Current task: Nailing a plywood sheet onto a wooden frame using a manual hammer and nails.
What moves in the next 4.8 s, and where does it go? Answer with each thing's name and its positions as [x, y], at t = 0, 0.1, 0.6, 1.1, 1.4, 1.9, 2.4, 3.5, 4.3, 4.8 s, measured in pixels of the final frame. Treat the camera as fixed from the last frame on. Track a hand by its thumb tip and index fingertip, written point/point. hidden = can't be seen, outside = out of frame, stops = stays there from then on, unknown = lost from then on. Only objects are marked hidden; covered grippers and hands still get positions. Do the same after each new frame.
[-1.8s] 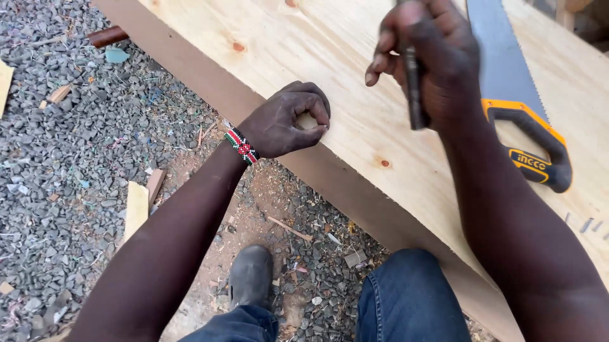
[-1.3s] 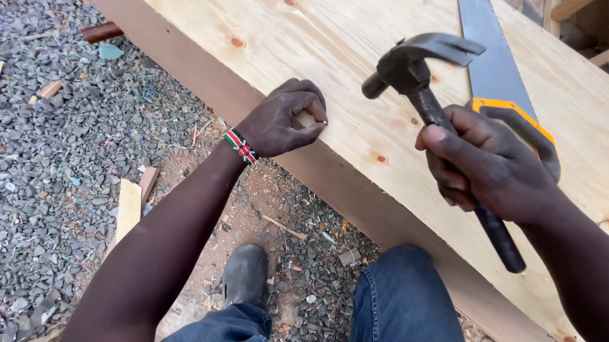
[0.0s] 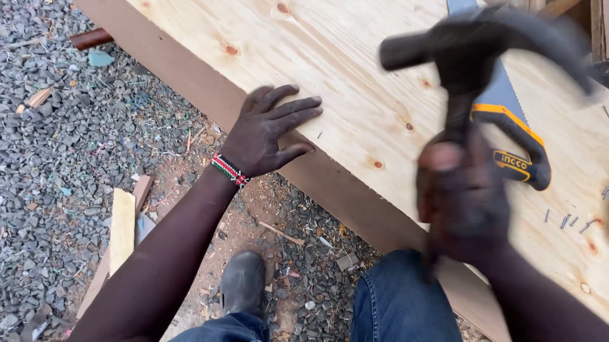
claw hammer: [457, 128] [365, 172] [369, 157] [429, 322] outside outside outside outside outside outside
small steel nail: [547, 216] [547, 216] [547, 216] [547, 216] [547, 216] [547, 216] [547, 216] [547, 216] [547, 216] [507, 215]
left hand: [316, 149]/[321, 111] [316, 150]/[320, 113] [313, 148]/[321, 111] [322, 176]/[330, 132] [471, 311]/[515, 279] [546, 337]/[586, 290] outside/[592, 291] outside/[595, 303] outside/[580, 296] [525, 203]/[516, 202]
right hand: [445, 151]/[425, 163] [353, 171]/[361, 177] [358, 162]/[374, 180] [439, 331]/[433, 316] outside outside outside outside outside outside

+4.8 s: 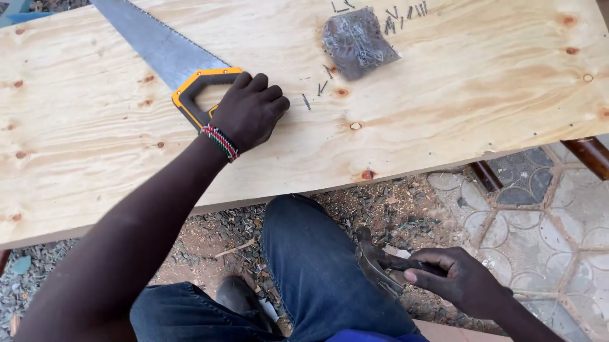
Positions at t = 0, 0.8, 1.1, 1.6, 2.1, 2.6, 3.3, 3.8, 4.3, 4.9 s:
claw hammer: [411, 266] [336, 172] [312, 191] [283, 207] [245, 201] [245, 189] [249, 197] [251, 201] [238, 200] [378, 189]
small steel nail: [258, 140] [194, 195] [184, 203] [196, 192] [204, 194] [199, 195] hidden hidden hidden hidden
left hand: [279, 106]/[273, 111] [193, 194]/[193, 185] [186, 201]/[185, 197] [201, 193]/[197, 188] [207, 194]/[200, 188] [204, 195]/[200, 188] [193, 201]/[189, 184] [196, 204]/[189, 185] [194, 207]/[185, 183] [283, 132]/[280, 120]
right hand: [406, 273]/[406, 283] [326, 213]/[317, 210] [316, 215]/[327, 228] [293, 220]/[294, 231] [248, 208]/[260, 211] [255, 204]/[266, 213] [255, 213]/[267, 210] [256, 208]/[273, 217] [240, 214]/[263, 215] [375, 204]/[388, 215]

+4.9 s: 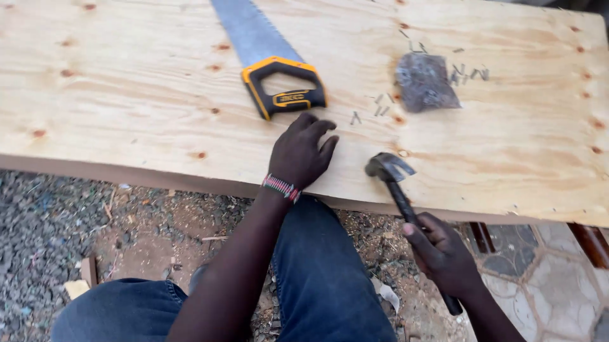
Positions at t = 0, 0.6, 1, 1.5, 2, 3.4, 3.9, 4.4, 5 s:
claw hammer: [409, 217] [442, 243] [423, 214] [280, 185] [123, 153] [70, 128] [106, 155] [343, 170] [461, 149]
small steel nail: [358, 118] [245, 125] [166, 131] [64, 137] [65, 146] [67, 152] hidden hidden hidden
left hand: [334, 138]/[333, 127] [371, 114]/[368, 104] [181, 120]/[182, 117] [62, 140]/[67, 136] [63, 150]/[71, 147] [51, 177]/[18, 129] [49, 178]/[13, 130] [72, 122]/[56, 103] [335, 130]/[332, 117]
right hand: [404, 229]/[410, 244] [434, 251]/[438, 271] [417, 229]/[415, 240] [284, 217]/[279, 209] [127, 169]/[138, 167] [75, 151]/[108, 152] [97, 164]/[134, 161] [344, 195]/[352, 198] [447, 163]/[442, 169]

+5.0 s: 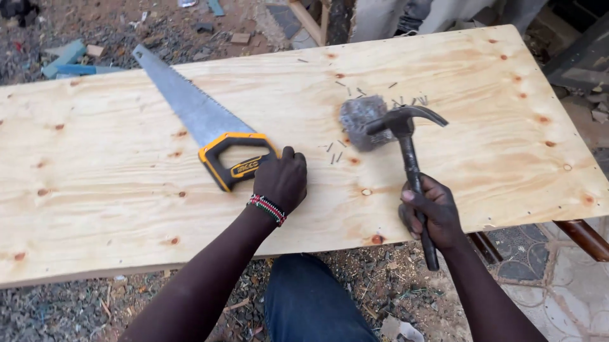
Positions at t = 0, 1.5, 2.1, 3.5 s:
claw hammer: [414, 176] [480, 159] [453, 157] [443, 161]
left hand: [300, 180]/[294, 169] [268, 223]/[280, 214] [275, 221]/[281, 219] [279, 227]/[285, 226]
right hand: [405, 192]/[402, 198] [463, 161]/[486, 163] [438, 168]/[454, 166] [429, 174]/[447, 163]

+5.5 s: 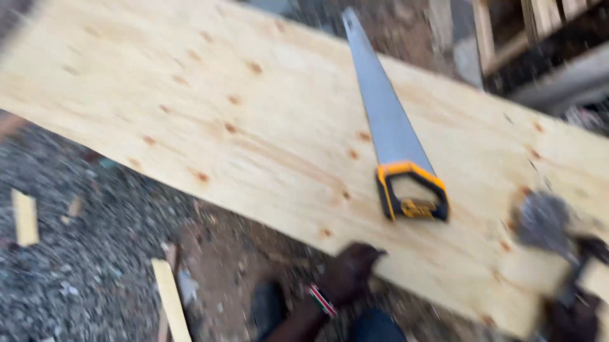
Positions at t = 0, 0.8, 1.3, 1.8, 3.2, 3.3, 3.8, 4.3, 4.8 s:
claw hammer: [574, 276] [563, 281] [583, 287] outside [483, 323] [471, 319] [489, 318] [504, 313] [466, 296]
small steel nail: hidden outside [456, 338] [413, 291] [420, 286] [416, 282] [420, 286] hidden hidden
left hand: [372, 270]/[385, 252] outside outside [414, 295]/[409, 286] [418, 287]/[415, 280] [415, 287]/[411, 280] [418, 289]/[416, 282] [433, 286]/[397, 266] [434, 287]/[397, 265]
right hand: [545, 294]/[566, 285] [554, 296]/[563, 283] [571, 310]/[570, 302] outside [488, 323]/outside [477, 320]/outside [496, 321]/outside [519, 334]/outside [466, 298]/[484, 323]

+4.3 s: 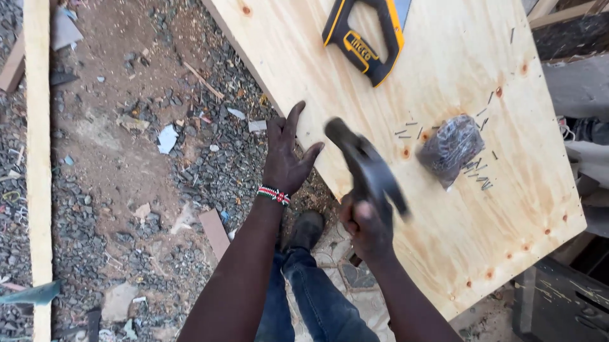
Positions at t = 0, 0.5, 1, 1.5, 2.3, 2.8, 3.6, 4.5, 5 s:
claw hammer: [364, 185] [343, 173] [388, 201] [430, 227] [434, 227] [436, 224] [419, 231] [381, 217] [388, 226]
small steel nail: [405, 137] [405, 137] [405, 137] [370, 150] [308, 172] [318, 169] [334, 170] [335, 173] hidden
left hand: [321, 143]/[299, 102] [321, 145]/[300, 101] [326, 143]/[304, 106] [405, 128]/[402, 120] [305, 177]/[306, 169] [316, 168]/[314, 162] [331, 171]/[330, 163] [330, 173]/[333, 165] [340, 179]/[319, 144]
right hand: [361, 201]/[340, 218] [342, 173]/[341, 202] [381, 205]/[379, 225] [431, 228]/[408, 245] [434, 228]/[412, 246] [436, 225]/[411, 242] [424, 238]/[401, 251] [388, 227]/[368, 245] [381, 239]/[373, 238]

